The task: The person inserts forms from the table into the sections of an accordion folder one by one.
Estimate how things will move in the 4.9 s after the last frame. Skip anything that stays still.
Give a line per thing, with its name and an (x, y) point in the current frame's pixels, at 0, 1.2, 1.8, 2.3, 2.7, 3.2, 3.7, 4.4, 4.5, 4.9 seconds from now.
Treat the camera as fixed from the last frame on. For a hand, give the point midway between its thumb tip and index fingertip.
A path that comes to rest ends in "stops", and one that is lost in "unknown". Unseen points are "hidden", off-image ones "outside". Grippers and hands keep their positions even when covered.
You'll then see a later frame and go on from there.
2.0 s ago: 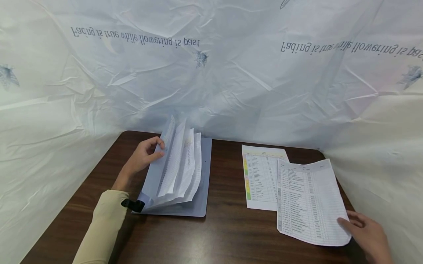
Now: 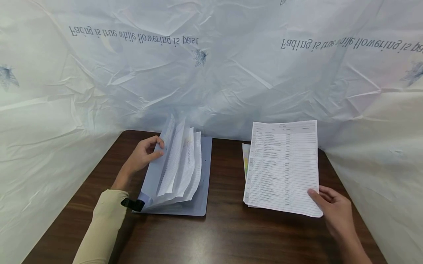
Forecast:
black-and-white printed form: (284, 167) (250, 165) (239, 166) (233, 168) (230, 168) (225, 169) (220, 169) (214, 169) stops
right hand: (313, 189) (278, 184) (266, 185) (261, 186) (257, 185) (252, 185) (248, 183) (240, 182) stops

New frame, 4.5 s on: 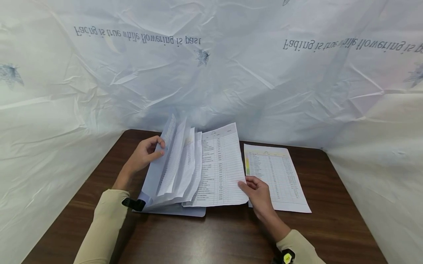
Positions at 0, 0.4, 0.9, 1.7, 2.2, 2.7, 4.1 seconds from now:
black-and-white printed form: (214, 168) (213, 168) (209, 168) (205, 171) (203, 172) (203, 172) (200, 174)
right hand: (241, 182) (239, 181) (236, 182) (226, 185) (219, 185) (213, 185) (200, 188)

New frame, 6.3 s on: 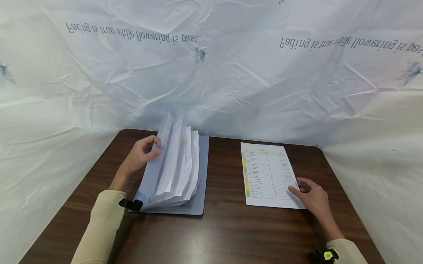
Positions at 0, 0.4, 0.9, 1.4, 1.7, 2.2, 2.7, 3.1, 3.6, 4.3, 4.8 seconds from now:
right hand: (297, 186) (297, 188) (298, 190) (298, 189) (298, 190) (298, 190) (301, 195) (303, 195) (306, 192) stops

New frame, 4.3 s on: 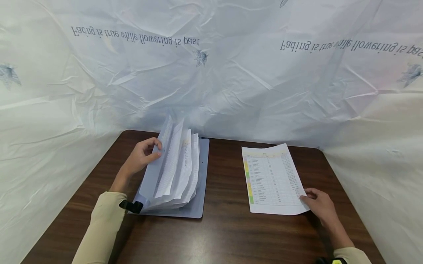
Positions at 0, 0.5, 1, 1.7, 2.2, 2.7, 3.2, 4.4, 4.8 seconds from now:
form with yellow and green highlights: (272, 179) (273, 177) (274, 173) (266, 166) (253, 163) (239, 165) (230, 169) (215, 174) (212, 173)
right hand: (307, 196) (309, 196) (309, 195) (299, 190) (284, 187) (269, 188) (260, 190) (243, 194) (238, 195)

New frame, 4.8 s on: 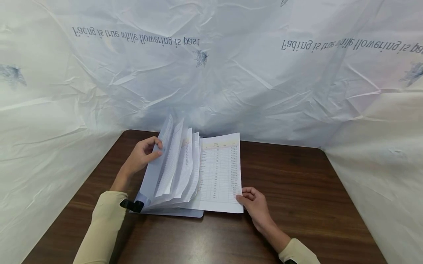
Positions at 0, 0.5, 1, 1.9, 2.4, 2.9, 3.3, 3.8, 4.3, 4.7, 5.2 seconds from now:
form with yellow and green highlights: (213, 174) (210, 175) (210, 175) (210, 170) (207, 171) (205, 172) stops
right hand: (239, 195) (236, 198) (236, 198) (236, 191) (232, 191) (226, 190) (220, 191) (214, 190) (208, 188) (209, 191) (207, 192)

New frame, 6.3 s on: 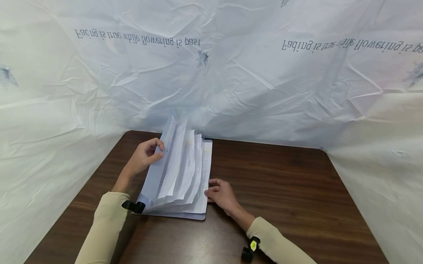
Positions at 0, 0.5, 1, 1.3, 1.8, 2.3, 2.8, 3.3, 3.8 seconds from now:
left hand: (163, 152) (163, 152) (163, 152) (163, 152) (164, 152) (168, 153) (169, 155) (173, 156) (184, 161)
right hand: (207, 189) (206, 192) (201, 188) (202, 187) (205, 185) (209, 185) (207, 191) (205, 198) (205, 198)

